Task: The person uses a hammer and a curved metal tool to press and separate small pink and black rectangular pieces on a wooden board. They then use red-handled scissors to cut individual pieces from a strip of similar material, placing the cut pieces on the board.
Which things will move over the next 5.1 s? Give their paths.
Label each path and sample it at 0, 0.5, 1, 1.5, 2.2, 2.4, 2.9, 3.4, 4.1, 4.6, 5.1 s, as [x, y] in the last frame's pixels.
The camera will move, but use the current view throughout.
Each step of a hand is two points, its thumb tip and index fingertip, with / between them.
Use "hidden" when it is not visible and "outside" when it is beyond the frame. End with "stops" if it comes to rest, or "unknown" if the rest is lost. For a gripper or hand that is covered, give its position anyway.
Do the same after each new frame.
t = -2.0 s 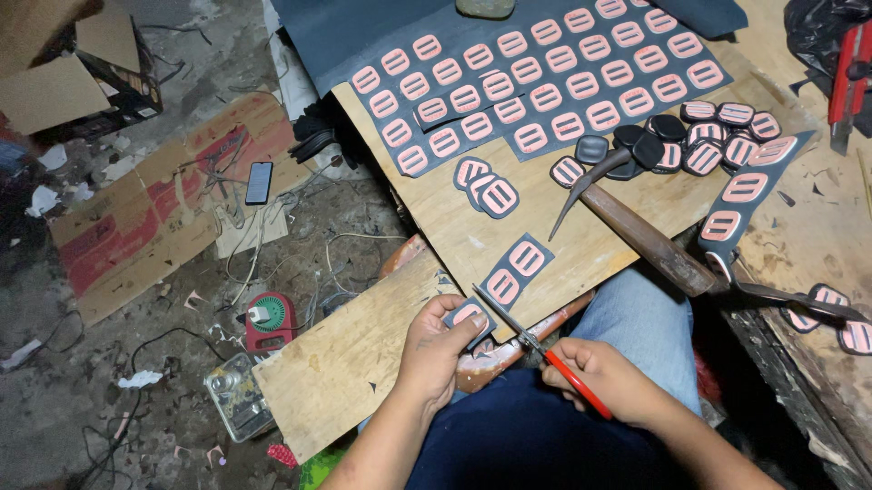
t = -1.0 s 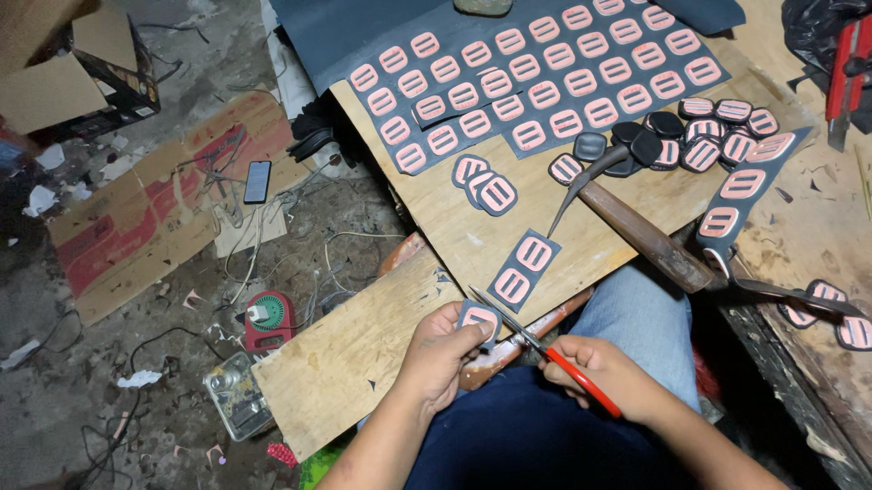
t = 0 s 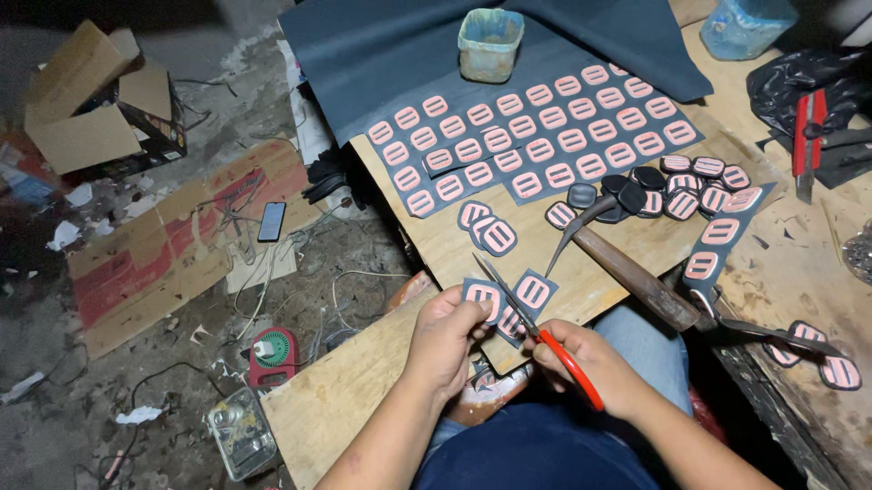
red-handled scissors: [537, 332] [550, 334] [538, 327] [537, 318] [542, 327] [539, 326] [542, 323] [553, 316] [577, 303] [559, 340] [541, 309]
pink and black buckle piece: [481, 299] [482, 297] [480, 282] [484, 288] [479, 281] [488, 287] [492, 291] [497, 284] [509, 219] stops
pink and black buckle piece: [512, 321] [512, 321] [512, 321] [512, 321] [512, 321] [512, 321] [512, 321] [512, 321] [520, 316] [467, 256] [488, 264]
pink and black buckle piece: [533, 291] [533, 291] [533, 291] [533, 291] [533, 291] [533, 291] [533, 291] [533, 291] [541, 287] [490, 226] [521, 240]
left hand: [487, 304]/[496, 302] [483, 303]/[493, 302] [487, 276]/[494, 270] [491, 284]/[501, 280] [484, 283]/[484, 277] [497, 289]/[495, 280] [502, 297]/[506, 288] [503, 290]/[510, 289] [533, 330]/[513, 293] [475, 256]/[475, 247] [493, 261]/[498, 253]
right hand: [534, 349]/[529, 354] [550, 354]/[555, 361] [535, 344]/[536, 351] [531, 333]/[532, 345] [536, 344]/[543, 356] [535, 343]/[529, 345] [538, 340]/[527, 337] [549, 331]/[550, 342] [576, 314]/[568, 331] [559, 351]/[549, 358] [537, 326]/[539, 334]

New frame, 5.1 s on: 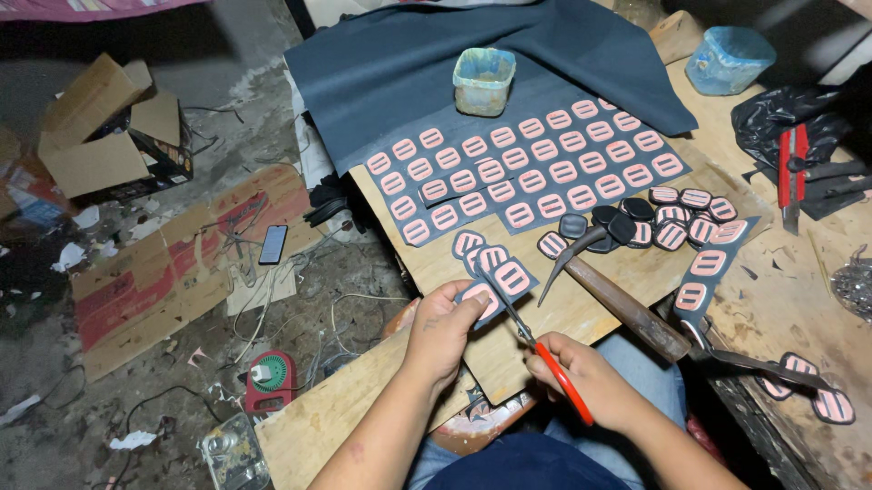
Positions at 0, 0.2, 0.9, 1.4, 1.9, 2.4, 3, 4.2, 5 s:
red-handled scissors: [534, 344] [538, 338] [534, 331] [551, 344] [548, 339] [551, 348] [565, 318] [570, 334] [572, 345]
pink and black buckle piece: [480, 301] [482, 294] [488, 297] [491, 305] [501, 303] [495, 306] [517, 338] [511, 344] [508, 348]
pink and black buckle piece: [511, 279] [512, 272] [489, 276] stops
left hand: [485, 297]/[491, 289] [485, 289]/[492, 282] [496, 292]/[501, 296] [501, 303]/[502, 300] [513, 308]/[517, 306] [503, 311]/[506, 310] [524, 353]/[526, 334] [515, 354]/[523, 336] [513, 359]/[520, 342]
right hand: [530, 362]/[532, 370] [533, 351]/[536, 366] [526, 343]/[527, 357] [548, 357]/[552, 374] [545, 356]/[535, 356] [549, 361]/[547, 371] [538, 341]/[552, 312] [551, 351]/[560, 325] [548, 357]/[561, 330]

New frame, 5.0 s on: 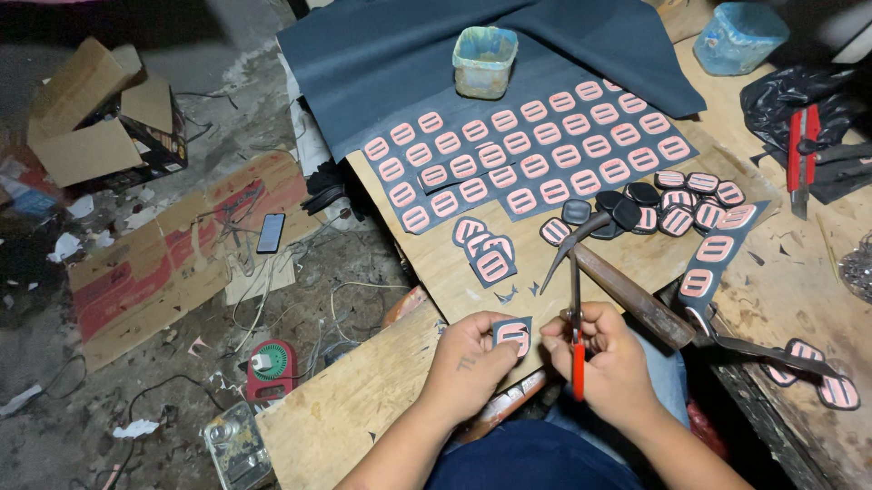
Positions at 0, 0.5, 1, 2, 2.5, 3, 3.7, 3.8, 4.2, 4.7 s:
red-handled scissors: [576, 333] [562, 335] [545, 345] [548, 337] [542, 355] [546, 356] [571, 359] [565, 361] [558, 366] [553, 359]
pink and black buckle piece: [511, 336] [519, 341] [515, 327] [489, 321] [496, 327] [496, 327] [510, 334] stops
left hand: [517, 348]/[524, 331] [520, 353]/[523, 336] [520, 355]/[522, 338] [493, 322]/[502, 316] [503, 323]/[512, 326] [502, 323]/[512, 327] [515, 332]/[510, 321] [517, 330]/[514, 318] [517, 329]/[513, 309] [517, 328]/[513, 310]
right hand: [552, 345]/[565, 318] [540, 347]/[556, 320] [547, 353]/[557, 327] [538, 364]/[538, 345] [533, 375]/[523, 364] [542, 374]/[532, 373] [565, 375]/[553, 374] [561, 378]/[549, 377] [555, 383]/[542, 377] [550, 376]/[534, 372]

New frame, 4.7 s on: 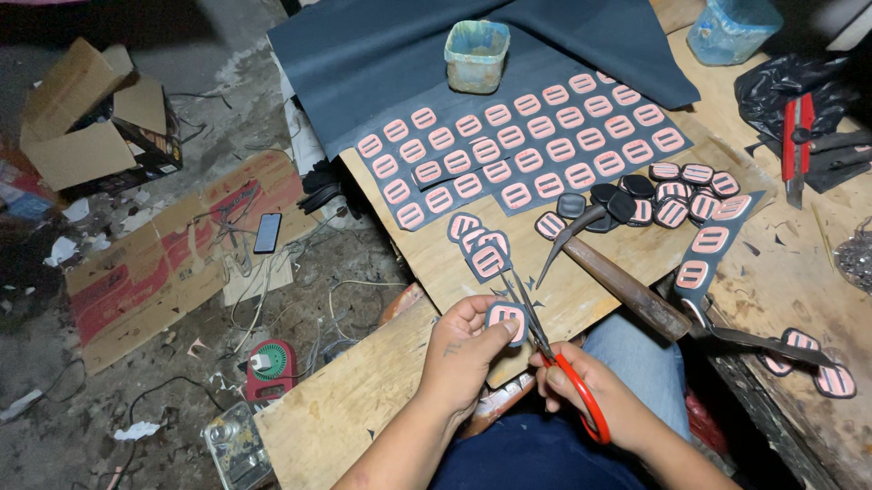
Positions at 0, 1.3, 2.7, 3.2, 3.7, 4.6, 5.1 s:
pink and black buckle piece: [507, 323] [501, 325] [473, 229] stops
pink and black buckle piece: [488, 261] [488, 261] [499, 302] [504, 312] [499, 315] [503, 324] [495, 325]
left hand: [513, 323]/[509, 304] [506, 326]/[501, 299] [501, 300]/[504, 295] [506, 311]/[505, 297] [503, 317]/[492, 294] [510, 322]/[518, 316] [504, 325]/[513, 325]
right hand: [547, 371]/[532, 366] [556, 372]/[545, 374] [549, 365]/[535, 359] [545, 363]/[529, 359] [558, 375]/[548, 370] [545, 371]/[535, 367] [558, 384]/[555, 382]

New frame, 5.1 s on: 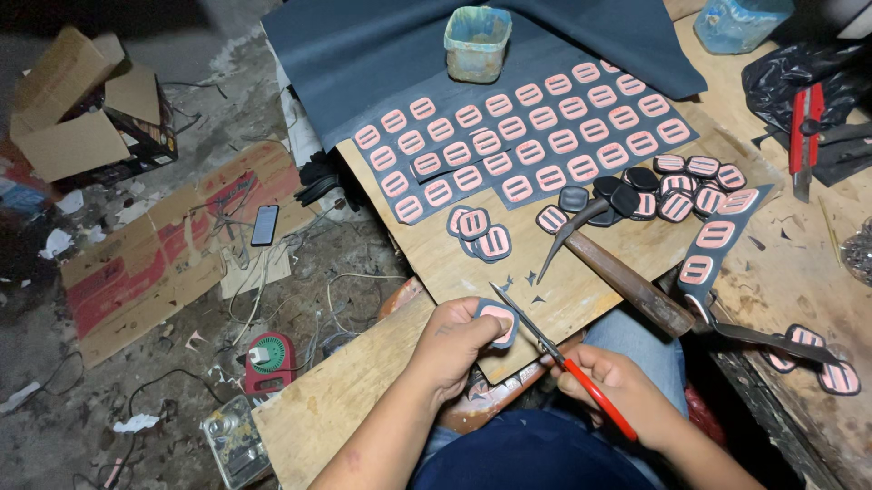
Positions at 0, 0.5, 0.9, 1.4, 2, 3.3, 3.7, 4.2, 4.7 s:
red-handled scissors: [561, 359] [563, 354] [551, 355] [553, 356] [565, 356] [570, 363] [748, 224] [773, 240] [801, 227]
pink and black buckle piece: [496, 323] [499, 314] [505, 324] [503, 326] [499, 325] [496, 334] [458, 329] [444, 336] [478, 296]
left hand: [505, 323]/[514, 322] [513, 321]/[514, 310] [518, 331]/[517, 315] [513, 331]/[520, 321] [510, 330]/[508, 312] [499, 336]/[512, 329] [460, 328]/[460, 316] [445, 336]/[442, 324] [476, 299]/[458, 273]
right hand: [560, 382]/[556, 379] [558, 372]/[546, 366] [546, 372]/[534, 363] [554, 371]/[538, 370] [561, 376]/[553, 371] [569, 386]/[579, 388] [733, 261]/[785, 252] [761, 268]/[812, 264] [775, 259]/[824, 257]

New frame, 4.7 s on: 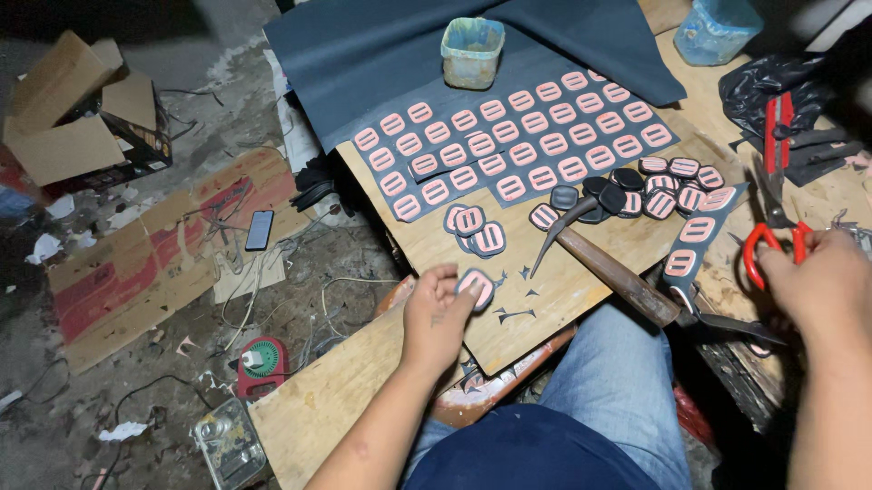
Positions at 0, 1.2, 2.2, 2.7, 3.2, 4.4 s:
red-handled scissors: [777, 222] [702, 239] [760, 313] [739, 199] [814, 335] outside
pink and black buckle piece: [476, 289] [493, 256] stops
long dark strip of pink buckles: [689, 246] [583, 287] [538, 263] [543, 250] stops
bunch of three pink and black buckle pieces: [785, 338] [785, 338] [737, 232] [718, 190] [727, 203] [727, 203]
left hand: [474, 289]/[456, 265] [561, 368]/[567, 336] [487, 333]/[479, 307] [484, 315]/[472, 287] [471, 311]/[461, 285] [463, 307]/[456, 288]
right hand: [754, 252]/[799, 249] [634, 267]/[671, 242] [759, 341]/[805, 326] [736, 219]/[777, 204] [807, 360]/[866, 355] outside

